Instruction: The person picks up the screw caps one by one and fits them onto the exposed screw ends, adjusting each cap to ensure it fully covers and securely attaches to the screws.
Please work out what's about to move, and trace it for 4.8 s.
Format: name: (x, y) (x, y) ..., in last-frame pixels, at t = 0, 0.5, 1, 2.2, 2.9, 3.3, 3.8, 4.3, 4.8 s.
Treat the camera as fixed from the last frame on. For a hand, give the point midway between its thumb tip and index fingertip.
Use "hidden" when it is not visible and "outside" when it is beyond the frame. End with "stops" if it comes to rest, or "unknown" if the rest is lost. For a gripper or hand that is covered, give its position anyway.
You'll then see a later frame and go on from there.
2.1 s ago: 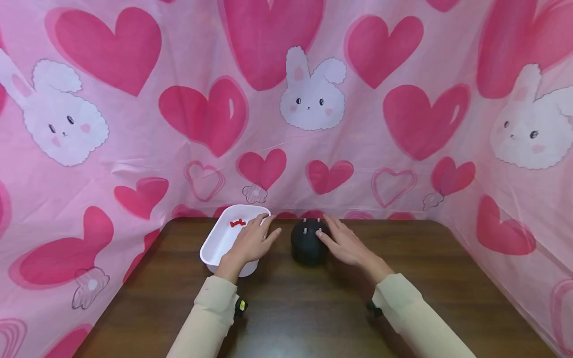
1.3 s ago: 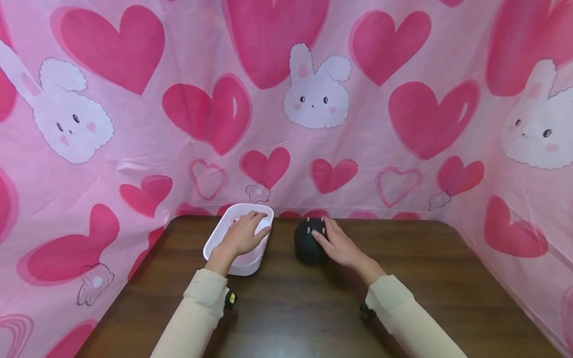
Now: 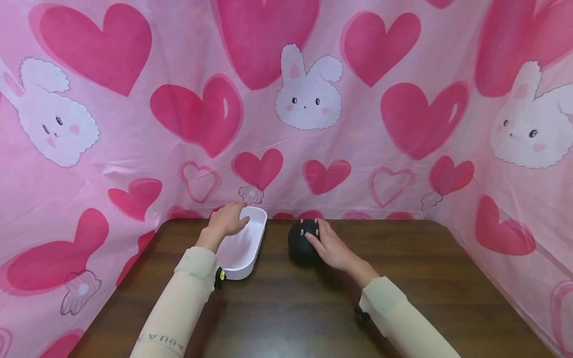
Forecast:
left hand: (245, 212) (248, 209) (249, 213) (245, 220) (242, 225) (242, 227) (241, 227) (242, 226) (248, 228)

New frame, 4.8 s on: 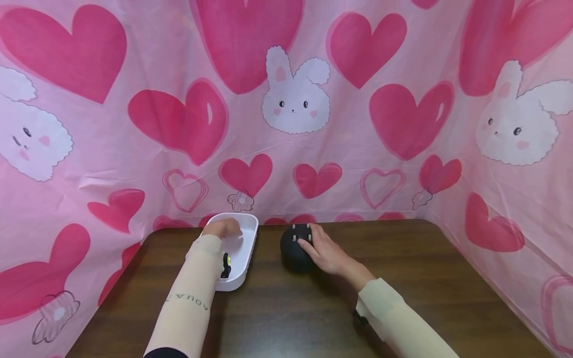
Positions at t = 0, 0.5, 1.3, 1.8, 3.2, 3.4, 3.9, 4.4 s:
left hand: (238, 236) (238, 241) (234, 242) (236, 241) (246, 228) (247, 225) stops

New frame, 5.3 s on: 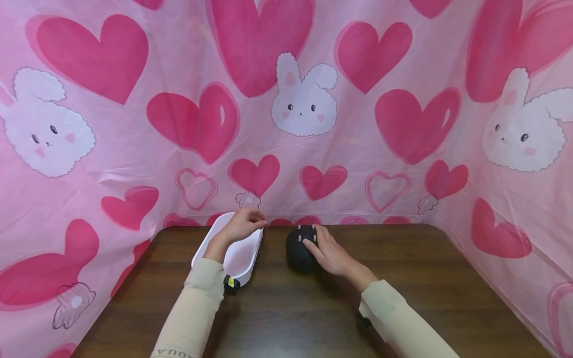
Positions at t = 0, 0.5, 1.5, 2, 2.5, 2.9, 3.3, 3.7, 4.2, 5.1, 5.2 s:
small red screw cap: (267, 224) (273, 225) (289, 226) (294, 224) (296, 223) (298, 220) (301, 219) (307, 220) (310, 221) stops
left hand: (266, 225) (273, 227) (289, 227) (293, 225) (296, 224) (298, 222) (302, 221) (307, 220) (311, 221) stops

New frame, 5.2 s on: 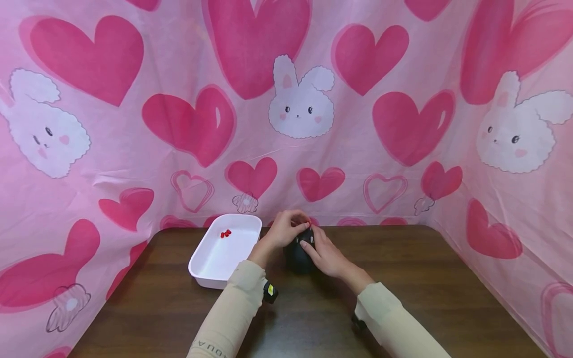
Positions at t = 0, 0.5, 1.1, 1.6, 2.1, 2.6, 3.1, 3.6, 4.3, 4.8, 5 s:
left hand: (311, 224) (313, 225) (313, 224) (313, 224) (313, 225) (312, 227) (313, 227) (313, 227) (308, 226) (302, 226) (298, 225)

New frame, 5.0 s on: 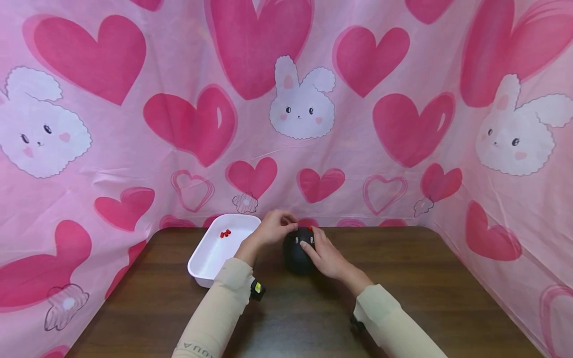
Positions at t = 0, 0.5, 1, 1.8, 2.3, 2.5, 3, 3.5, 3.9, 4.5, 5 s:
left hand: (298, 226) (291, 226) (281, 224) (263, 221) (253, 218) (251, 219) (243, 222) (241, 224) (239, 229) (239, 233) (240, 234)

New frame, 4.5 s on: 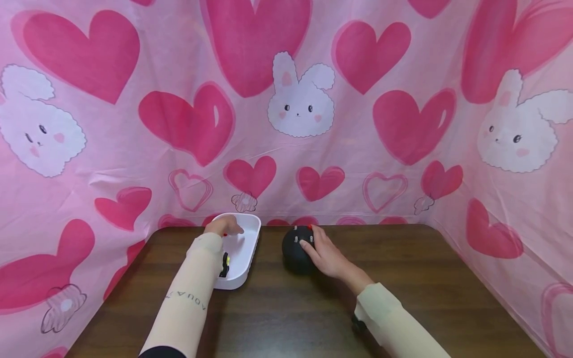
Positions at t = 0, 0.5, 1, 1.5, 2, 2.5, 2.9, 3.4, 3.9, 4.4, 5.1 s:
small red screw cap: (232, 235) (232, 235) (232, 235) (232, 235) (232, 235) (232, 235) (232, 235) (240, 240) (239, 243) stops
left hand: (238, 233) (239, 234) (241, 233) (241, 234) (242, 237) (242, 239) (242, 240) (242, 244) (238, 249) (240, 250) (241, 244)

